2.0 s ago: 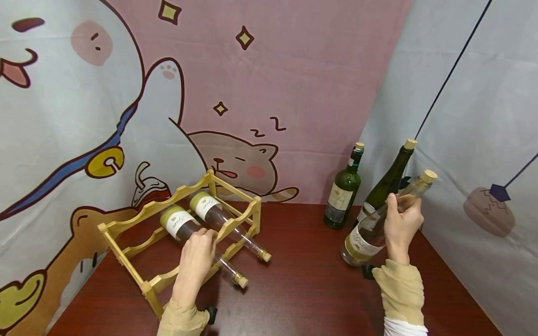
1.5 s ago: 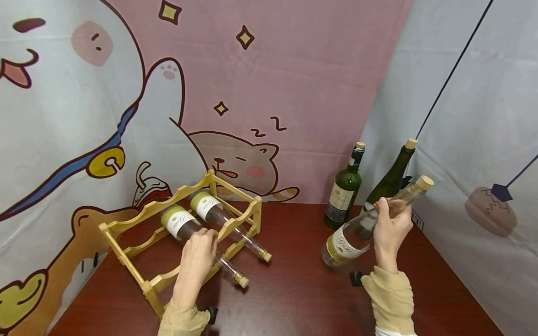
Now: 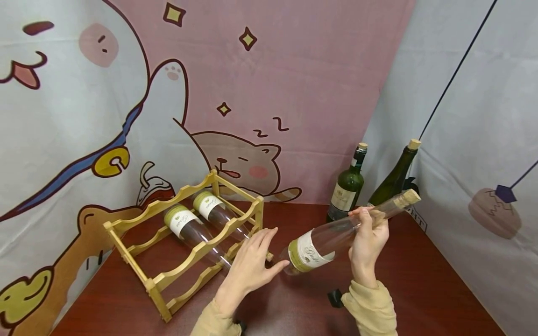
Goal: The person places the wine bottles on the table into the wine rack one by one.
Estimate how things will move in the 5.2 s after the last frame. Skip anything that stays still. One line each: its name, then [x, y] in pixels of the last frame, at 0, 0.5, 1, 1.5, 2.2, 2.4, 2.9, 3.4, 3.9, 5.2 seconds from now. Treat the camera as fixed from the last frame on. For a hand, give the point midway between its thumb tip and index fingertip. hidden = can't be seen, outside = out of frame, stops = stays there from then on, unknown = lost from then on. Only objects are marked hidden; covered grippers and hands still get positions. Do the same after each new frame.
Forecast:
clear wine bottle with white and gold label: [335, 238] [321, 242] [312, 243] [308, 243] [302, 242] [296, 240] [290, 236] [290, 239] [290, 242] [293, 254]
left hand: [285, 247] [295, 254] [297, 257] [293, 255] [286, 254] [282, 251] [274, 248] [273, 248] [273, 248] [277, 254]
right hand: [368, 209] [357, 213] [350, 215] [345, 217] [337, 215] [329, 213] [324, 232] [335, 238] [337, 236] [334, 265]

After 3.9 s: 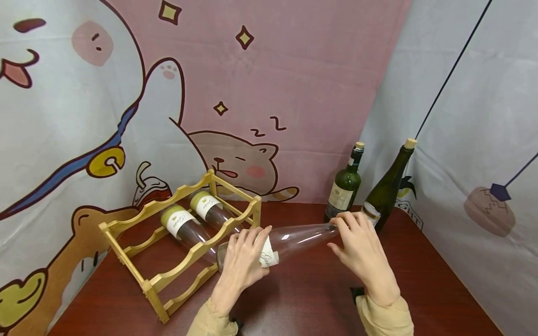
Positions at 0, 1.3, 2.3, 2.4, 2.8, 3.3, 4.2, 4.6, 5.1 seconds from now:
clear wine bottle with white and gold label: [288, 242] [291, 253] [290, 255] [289, 255] [286, 256] [277, 263] [253, 283] [245, 286] [237, 284]
left hand: [271, 248] [275, 254] [273, 254] [272, 254] [275, 258] [243, 246] [194, 258] stops
right hand: [335, 235] [332, 264] [335, 264] [334, 264] [330, 265] [320, 272] [296, 288] [289, 292] [279, 293]

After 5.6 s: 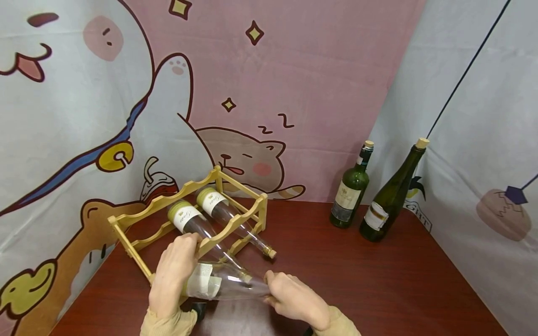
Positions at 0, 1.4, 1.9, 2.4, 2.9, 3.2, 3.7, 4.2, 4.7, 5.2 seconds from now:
clear wine bottle with white and gold label: [229, 284] [197, 279] [189, 272] [183, 269] [178, 262] [176, 261] stops
right hand: [270, 297] [232, 306] [223, 293] [214, 292] [206, 289] [202, 289] [200, 282] [192, 282] [193, 282] [200, 291]

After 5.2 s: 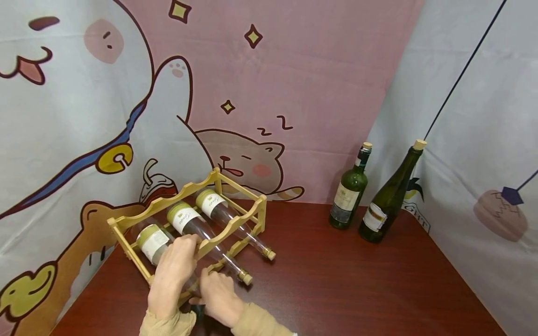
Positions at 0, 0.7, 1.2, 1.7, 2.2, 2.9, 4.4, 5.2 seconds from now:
right hand: [199, 293] [199, 295] [201, 295] [202, 300] [200, 295] [201, 296] [199, 294] [225, 264]

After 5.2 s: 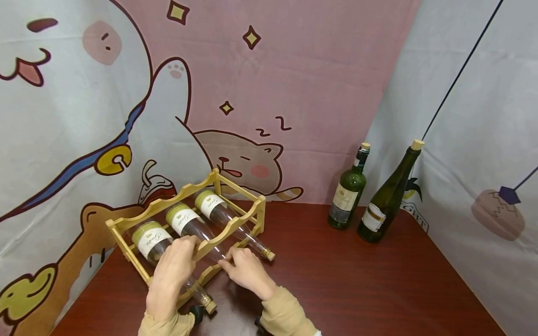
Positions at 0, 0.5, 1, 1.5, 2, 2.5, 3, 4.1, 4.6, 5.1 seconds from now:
right hand: [224, 265] [268, 229] [311, 209] [361, 191] [397, 180] [411, 170] [407, 162] [406, 162] [410, 169] [416, 176]

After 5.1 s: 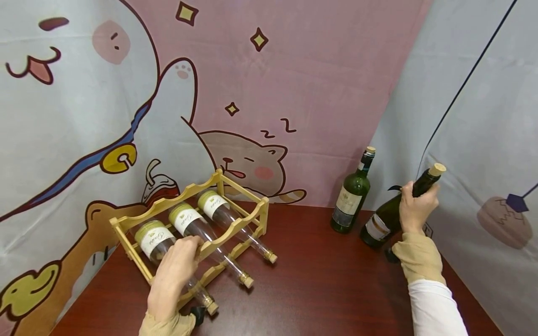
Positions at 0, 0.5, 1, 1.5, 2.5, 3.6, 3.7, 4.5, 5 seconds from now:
tall tapered dark green wine bottle: [396, 209] [394, 213] [394, 213] [388, 216] [367, 227] [350, 244] [349, 244] [332, 247] [327, 248]
left hand: [200, 255] [199, 255] [201, 254] [220, 241] [282, 239] [296, 250] [296, 251] [300, 255] [301, 258]
right hand: [422, 181] [422, 183] [424, 183] [421, 186] [410, 199] [399, 218] [398, 218] [382, 222] [378, 223]

